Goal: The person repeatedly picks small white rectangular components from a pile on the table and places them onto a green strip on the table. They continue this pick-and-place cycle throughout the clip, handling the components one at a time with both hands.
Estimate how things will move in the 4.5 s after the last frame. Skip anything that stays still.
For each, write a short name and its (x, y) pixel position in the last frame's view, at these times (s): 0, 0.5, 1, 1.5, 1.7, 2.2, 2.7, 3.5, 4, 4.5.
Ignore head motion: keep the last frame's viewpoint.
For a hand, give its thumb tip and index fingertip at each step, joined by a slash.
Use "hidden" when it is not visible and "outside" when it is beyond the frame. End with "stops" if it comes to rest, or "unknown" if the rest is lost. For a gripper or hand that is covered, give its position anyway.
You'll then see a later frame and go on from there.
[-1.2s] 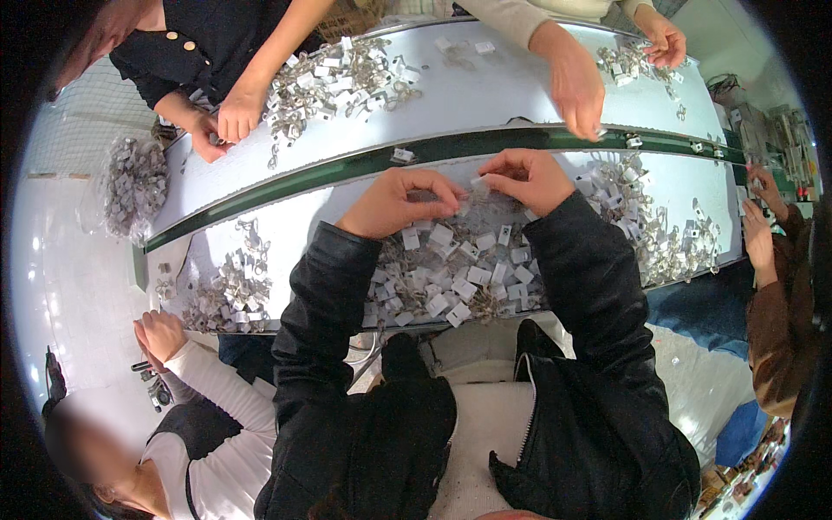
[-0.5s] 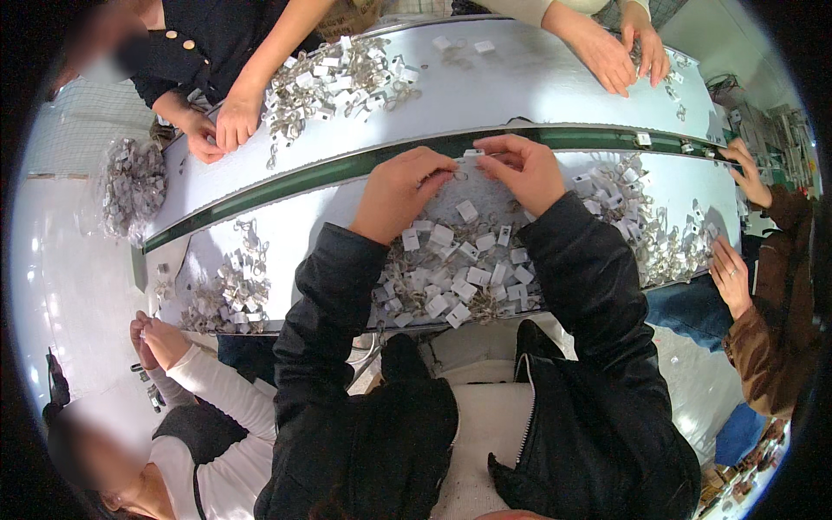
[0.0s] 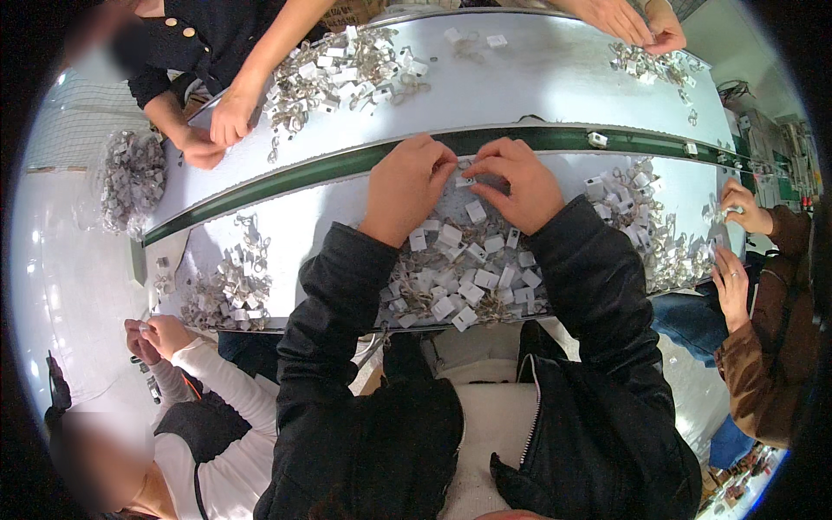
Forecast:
small white rectangular component: (462, 168) (446, 152) (472, 144) (472, 144) (472, 144) (472, 144) (472, 144) (472, 144) hidden hidden
small white rectangular component: (476, 211) (476, 211) (492, 188) (470, 167) (466, 168) (446, 153) (454, 147) stops
small white rectangular component: (450, 235) (450, 235) (450, 235) (450, 235) (450, 235) (450, 235) (454, 208) (460, 183) (438, 151) (438, 151)
left hand: (449, 169)/(449, 163) (441, 165)/(439, 152) (469, 204)/(476, 190) (456, 192)/(455, 183) (455, 185)/(452, 174) (433, 169)/(428, 156) (466, 222)/(468, 199) (457, 193)/(456, 175) (416, 157)/(416, 137) (464, 210)/(460, 194)
right hand: (477, 184)/(470, 169) (494, 205)/(474, 189) (489, 195)/(483, 175) (480, 174)/(475, 159) (478, 180)/(473, 163) (490, 198)/(473, 176) (493, 197)/(487, 189) (479, 186)/(473, 160) (469, 217)/(471, 204) (486, 187)/(489, 188)

